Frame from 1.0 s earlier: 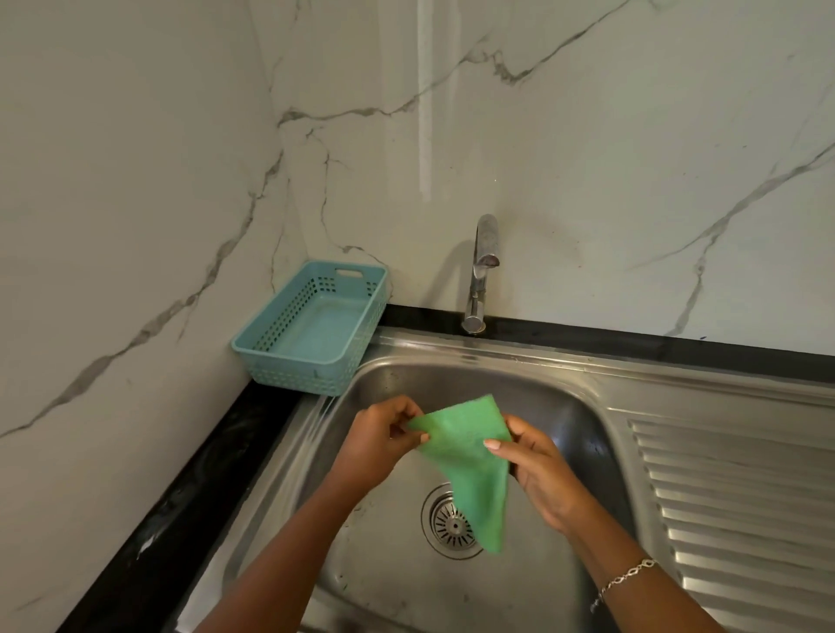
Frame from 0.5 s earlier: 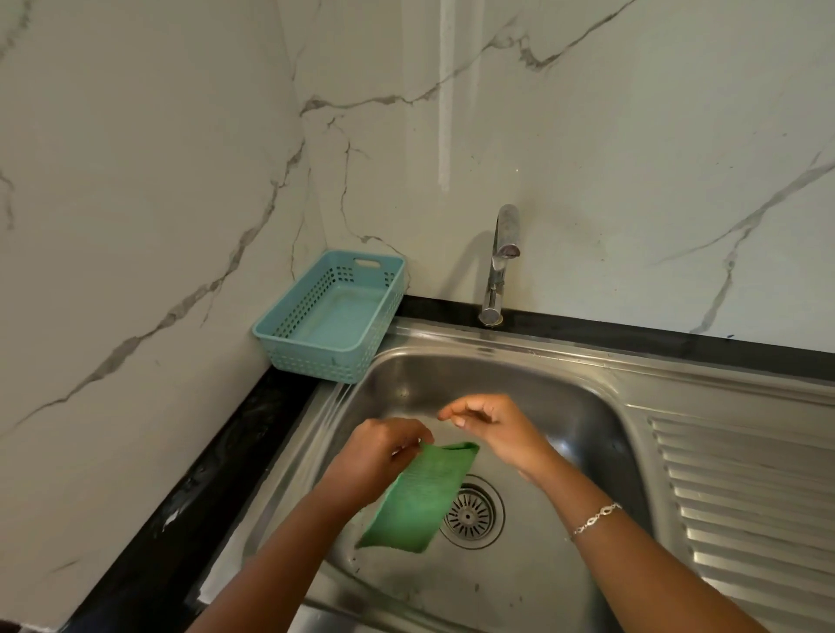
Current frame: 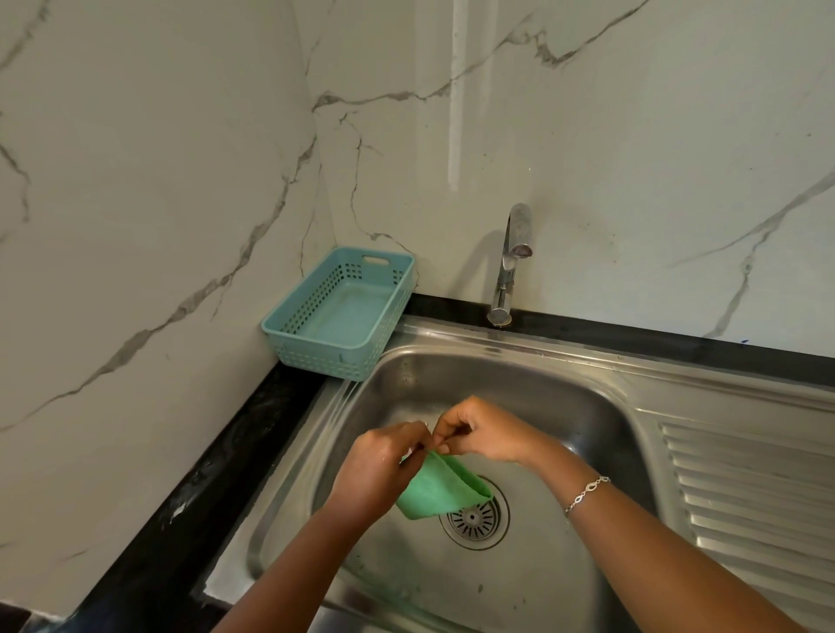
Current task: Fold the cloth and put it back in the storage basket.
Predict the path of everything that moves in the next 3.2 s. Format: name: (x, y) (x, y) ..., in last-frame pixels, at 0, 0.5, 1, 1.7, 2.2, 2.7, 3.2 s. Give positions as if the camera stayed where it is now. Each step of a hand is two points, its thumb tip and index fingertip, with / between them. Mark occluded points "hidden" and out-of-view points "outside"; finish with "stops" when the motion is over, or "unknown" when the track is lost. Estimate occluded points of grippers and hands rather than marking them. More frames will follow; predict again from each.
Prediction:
green cloth: (441, 487) (429, 458) (416, 449) (349, 245) (352, 230) (339, 299) (340, 306)
left hand: (427, 445)/(431, 437) (420, 433)/(422, 430) (412, 404)/(424, 372) (304, 176)/(313, 167) (313, 193)/(327, 195) (304, 309)/(308, 308) (310, 331)/(315, 327)
right hand: (440, 448)/(427, 443) (434, 422)/(431, 422) (462, 432)/(450, 411) (366, 182)/(355, 177) (372, 187)/(363, 184) (320, 326)/(326, 327) (326, 337)/(328, 337)

